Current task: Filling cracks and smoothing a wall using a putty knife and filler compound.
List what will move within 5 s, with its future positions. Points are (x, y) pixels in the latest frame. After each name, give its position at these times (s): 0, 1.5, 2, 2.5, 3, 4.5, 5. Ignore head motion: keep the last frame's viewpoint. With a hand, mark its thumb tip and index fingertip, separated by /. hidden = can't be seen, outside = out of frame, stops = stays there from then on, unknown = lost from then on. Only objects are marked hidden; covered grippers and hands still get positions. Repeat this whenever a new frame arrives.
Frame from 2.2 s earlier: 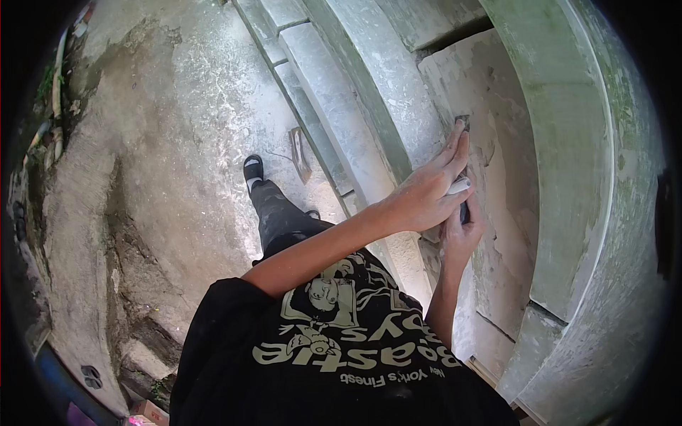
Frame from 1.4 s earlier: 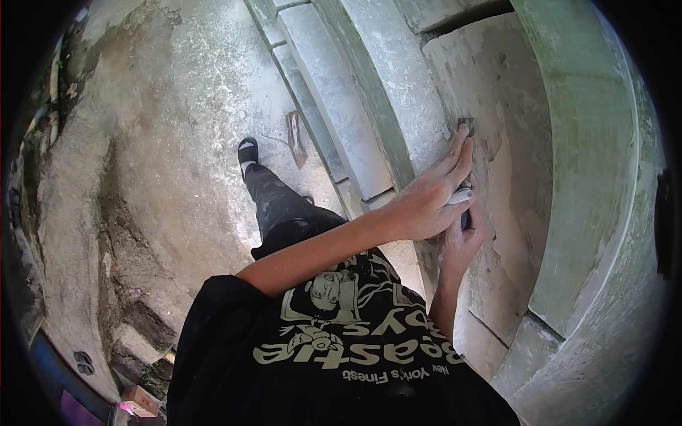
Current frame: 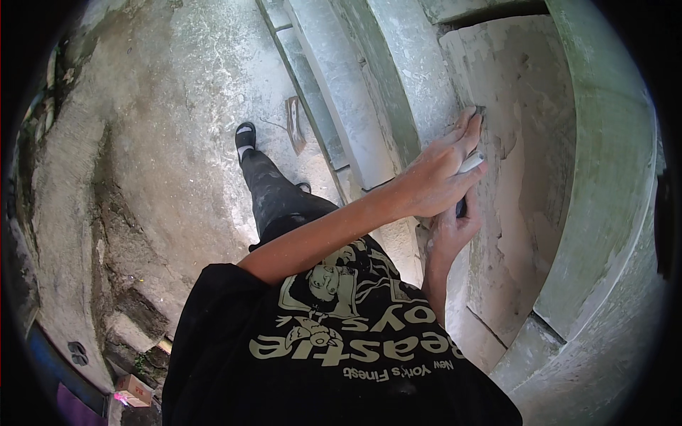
putty knife with black and yellow handle: (470, 166) (446, 155) (462, 158) (462, 146) (459, 150) (455, 123) (457, 125)
small folded white sandpaper: (471, 163) (416, 138) (453, 145) (459, 141) (459, 142) (458, 112) (442, 102)
left hand: (482, 168)/(470, 117) (440, 149)/(432, 118) (465, 158)/(449, 114) (467, 156)/(457, 107) (459, 156)/(457, 108) (451, 128)/(451, 98) (438, 123)/(442, 82)
right hand: (448, 189)/(454, 173) (431, 188)/(462, 162) (446, 190)/(470, 160) (444, 174)/(465, 153) (438, 167)/(462, 147) (431, 148)/(456, 127) (443, 154)/(458, 134)

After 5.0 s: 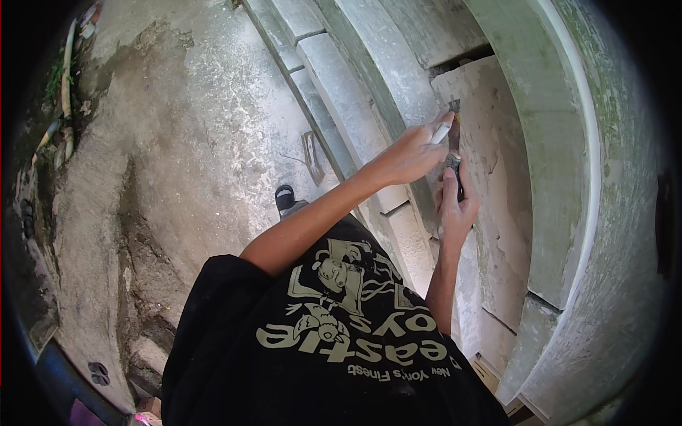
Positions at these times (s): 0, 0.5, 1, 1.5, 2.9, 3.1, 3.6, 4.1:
putty knife with black and yellow handle: (454, 150) (457, 156) (459, 162) (460, 161) (446, 130) (447, 131) (441, 155) (461, 235)
small folded white sandpaper: (440, 133) (455, 162) (455, 170) (455, 167) (444, 127) (448, 133) (432, 156) (454, 240)
left hand: (438, 152)/(440, 116) (449, 171)/(451, 124) (447, 178)/(453, 125) (447, 176)/(454, 126) (437, 140)/(441, 101) (442, 143)/(444, 101) (426, 167)/(436, 115) (447, 242)/(463, 200)
right hand: (445, 176)/(456, 157) (446, 181)/(464, 159) (448, 184)/(466, 167) (445, 182)/(464, 164) (434, 156)/(450, 139) (434, 155)/(453, 139) (431, 177)/(438, 161) (449, 255)/(458, 236)

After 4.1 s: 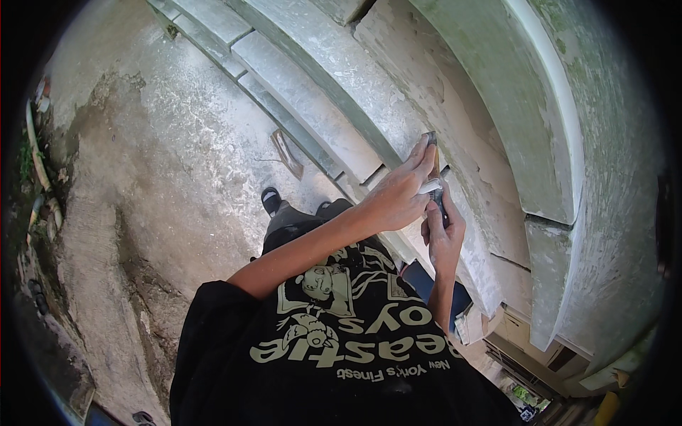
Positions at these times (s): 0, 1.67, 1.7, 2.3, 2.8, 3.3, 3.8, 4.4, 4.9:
putty knife with black and yellow handle: (436, 179) (459, 176) (460, 178) (460, 180) (453, 168) (449, 184) (468, 194) (465, 175) (437, 150)
small folded white sandpaper: (429, 186) (456, 173) (455, 176) (455, 179) (445, 164) (444, 184) (462, 206) (460, 184) (428, 151)
left hand: (422, 190)/(425, 142) (448, 186)/(454, 146) (447, 185)/(452, 144) (447, 180)/(454, 142) (437, 166)/(445, 129) (440, 186)/(441, 147) (460, 208)/(467, 166) (457, 190)/(462, 145) (423, 163)/(427, 113)
right hand: (429, 203)/(434, 181) (457, 204)/(460, 181) (455, 204)/(458, 180) (453, 196)/(457, 172) (447, 186)/(452, 162) (444, 204)/(450, 179) (461, 214)/(466, 192) (462, 193)/(466, 167) (440, 170)/(440, 145)

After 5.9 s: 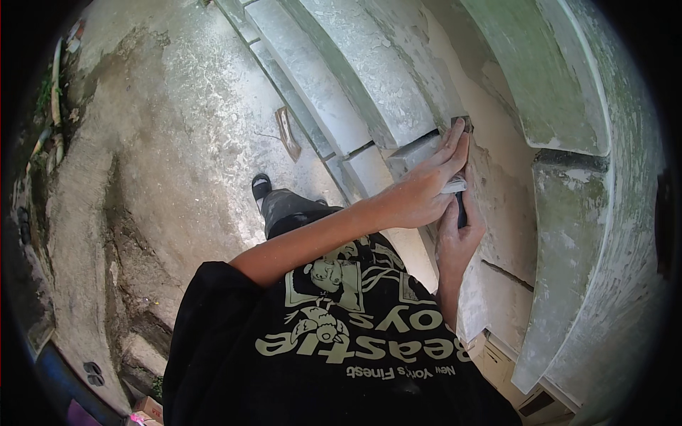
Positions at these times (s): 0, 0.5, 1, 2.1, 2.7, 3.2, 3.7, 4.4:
putty knife with black and yellow handle: (461, 174) (460, 155) (450, 131) (437, 99) (439, 104) (449, 165) (464, 165) (462, 154)
small folded white sandpaper: (454, 186) (454, 164) (444, 136) (431, 97) (436, 107) (441, 171) (456, 180) (442, 157)
left hand: (451, 193)/(467, 132) (446, 170)/(461, 115) (436, 145)/(447, 91) (422, 107)/(433, 57) (428, 115)/(435, 63) (437, 170)/(452, 124) (452, 181)/(472, 127) (431, 162)/(456, 112)
right hand: (453, 199)/(465, 167) (450, 184)/(463, 153) (443, 164)/(452, 133) (434, 128)/(442, 99) (435, 141)/(444, 109) (440, 194)/(454, 163) (450, 193)/(463, 165) (453, 188)/(468, 155)

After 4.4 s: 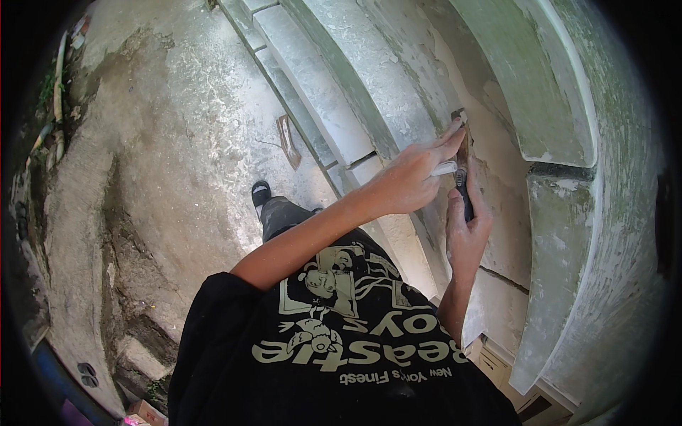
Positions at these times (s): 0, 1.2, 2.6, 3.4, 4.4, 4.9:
putty knife with black and yellow handle: (462, 165) (468, 186) (458, 187) (461, 167) (458, 161) (454, 143)
small folded white sandpaper: (444, 168) (462, 203) (454, 197) (460, 178) (454, 172) (454, 151)
left hand: (435, 172)/(458, 126) (459, 209)/(477, 148) (453, 197)/(466, 147) (457, 179)/(466, 127) (453, 172)/(463, 123) (449, 151)/(454, 106)
right hand: (454, 196)/(468, 166) (455, 210)/(467, 187) (457, 202)/(464, 182) (456, 186)/(461, 165) (454, 178)/(460, 158) (454, 164)/(458, 144)

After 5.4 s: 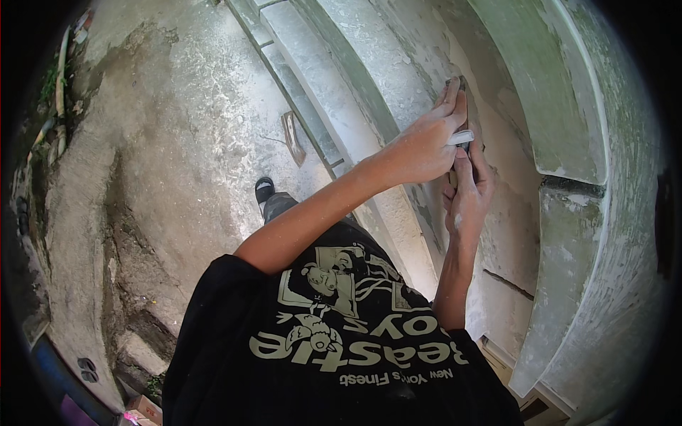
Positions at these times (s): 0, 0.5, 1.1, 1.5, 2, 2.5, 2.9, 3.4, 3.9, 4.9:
putty knife with black and yellow handle: (459, 132) (463, 154) (465, 140) (464, 135) (465, 130) (457, 110) (464, 155) (481, 151) (483, 150) (464, 130)
small folded white sandpaper: (460, 137) (462, 164) (464, 148) (464, 144) (466, 139) (459, 117) (459, 167) (475, 166) (477, 166) (461, 142)
left hand: (452, 140)/(460, 96) (458, 162)/(466, 110) (455, 155)/(468, 108) (456, 147)/(469, 96) (455, 139)/(465, 89) (451, 118)/(457, 69) (451, 165)/(460, 114) (473, 166)/(482, 111) (475, 163)/(487, 106) (454, 141)/(464, 88)
right hand: (459, 150)/(463, 130) (462, 171)/(467, 149) (461, 167)/(464, 146) (464, 153)/(466, 133) (463, 148)/(462, 130) (456, 130)/(458, 109) (458, 177)/(464, 153) (475, 176)/(484, 153) (477, 169)/(489, 144) (460, 153)/(469, 129)

